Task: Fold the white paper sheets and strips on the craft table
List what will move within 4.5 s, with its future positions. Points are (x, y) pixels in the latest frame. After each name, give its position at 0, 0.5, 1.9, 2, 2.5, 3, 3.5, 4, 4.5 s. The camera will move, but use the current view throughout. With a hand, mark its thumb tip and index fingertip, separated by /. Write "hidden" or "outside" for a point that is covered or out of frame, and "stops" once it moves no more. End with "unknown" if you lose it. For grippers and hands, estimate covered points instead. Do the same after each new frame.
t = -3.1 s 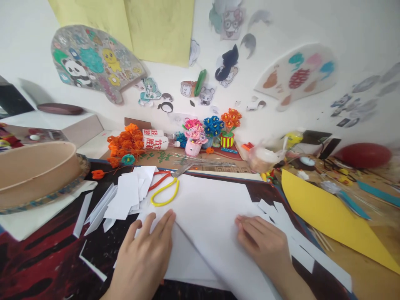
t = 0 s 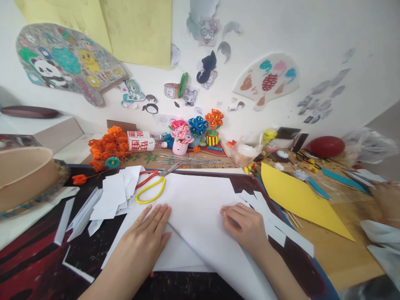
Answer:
white paper sheet with cut corners: (201, 218) (201, 218) (202, 219) (202, 220) (203, 223) (203, 225) stops
left hand: (169, 231)/(173, 212) (169, 232)/(173, 212) (168, 232)/(172, 212) (168, 233)/(173, 212) (165, 233)/(172, 214) (168, 243)/(176, 226) (171, 247)/(184, 231) (177, 250)/(188, 225) (184, 280)/(200, 247)
right hand: (228, 212)/(224, 221) (228, 212)/(224, 220) (224, 218)/(215, 210) (220, 220)/(210, 208) (219, 223)/(204, 210) stops

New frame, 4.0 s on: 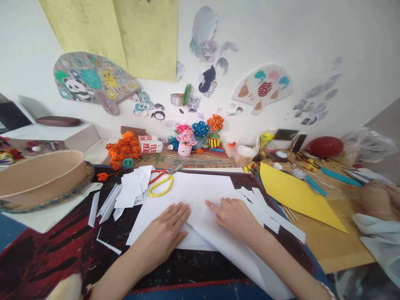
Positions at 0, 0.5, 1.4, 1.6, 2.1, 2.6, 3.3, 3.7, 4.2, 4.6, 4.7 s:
white paper sheet with cut corners: (207, 214) (207, 215) (206, 214) (206, 214) (207, 213) (208, 212) (207, 206) stops
left hand: (185, 232)/(193, 213) (192, 254)/(204, 229) (206, 268)/(216, 245) (187, 235)/(199, 224) (183, 219)/(186, 208) (184, 209)/(187, 199) (173, 199)/(174, 189) (173, 201)/(176, 190) (177, 207)/(187, 197) stops
right hand: (220, 214)/(207, 202) (220, 214)/(207, 202) (220, 213)/(207, 203) (220, 213)/(207, 202) (223, 211)/(212, 201) (223, 201)/(217, 195) (226, 203)/(219, 196) stops

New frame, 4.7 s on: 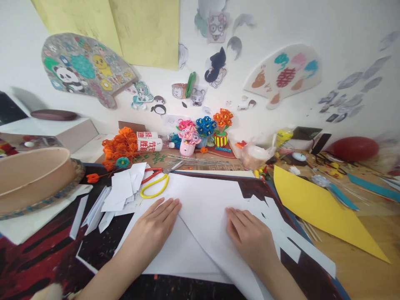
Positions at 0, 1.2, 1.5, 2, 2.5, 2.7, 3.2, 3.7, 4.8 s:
left hand: (173, 220)/(184, 208) (166, 213)/(173, 201) (163, 214)/(170, 201) (169, 221)/(186, 210) (185, 239)/(198, 220) (185, 238)/(198, 219) (186, 238)/(198, 220) (185, 237)/(200, 219) (177, 225)/(184, 206)

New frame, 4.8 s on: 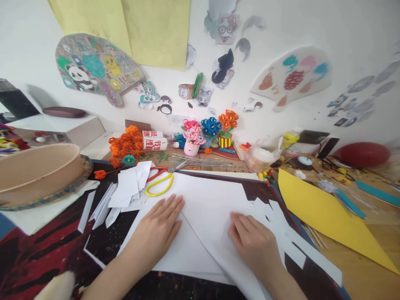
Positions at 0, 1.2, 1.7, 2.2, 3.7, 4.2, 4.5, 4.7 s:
white paper sheet with cut corners: (213, 222) (216, 230) (214, 226) (215, 222) (223, 237) (219, 235) (220, 242) (223, 243)
left hand: (181, 223)/(188, 205) outside outside outside (177, 210)/(187, 199) outside outside outside
right hand: (236, 221)/(231, 216) (237, 221)/(232, 215) (237, 220)/(232, 215) (237, 222)/(230, 217) outside (225, 277)/(217, 245) (229, 285)/(222, 257) (238, 292)/(229, 272)

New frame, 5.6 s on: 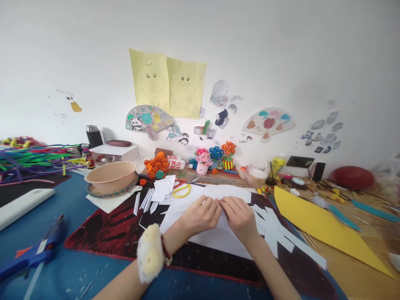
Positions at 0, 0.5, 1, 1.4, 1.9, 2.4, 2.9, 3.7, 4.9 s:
white paper sheet with cut corners: (222, 197) (223, 197) (222, 193) (220, 193) (219, 195) (221, 200) (219, 198) (213, 193) (215, 200)
left hand: (216, 209)/(217, 205) (218, 214)/(216, 216) (197, 196)/(193, 202) (189, 187)/(190, 188) (200, 200)/(200, 204) (207, 208)/(205, 212) (203, 202)/(199, 205) (181, 186)/(184, 189) (216, 222)/(215, 222)
right hand: (225, 206)/(218, 205) (228, 206)/(228, 217) (246, 201)/(240, 208) (239, 200)/(237, 209) (227, 205)/(226, 209) (216, 210)/(217, 217) (216, 208)/(216, 214) (223, 204)/(222, 211) (229, 197)/(230, 208)

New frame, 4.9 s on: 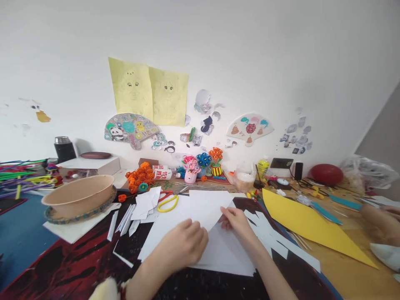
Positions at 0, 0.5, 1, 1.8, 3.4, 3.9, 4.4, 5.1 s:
white paper sheet with cut corners: (205, 212) (207, 216) (206, 209) (206, 216) (213, 235) (212, 238) (212, 235) (212, 216)
right hand: (220, 207)/(221, 219) (220, 213)/(218, 208) (221, 210)/(218, 202) (229, 203)/(231, 217) (260, 253)/(234, 234) (266, 262)/(236, 239) (257, 258)/(240, 251) (229, 215)/(243, 223)

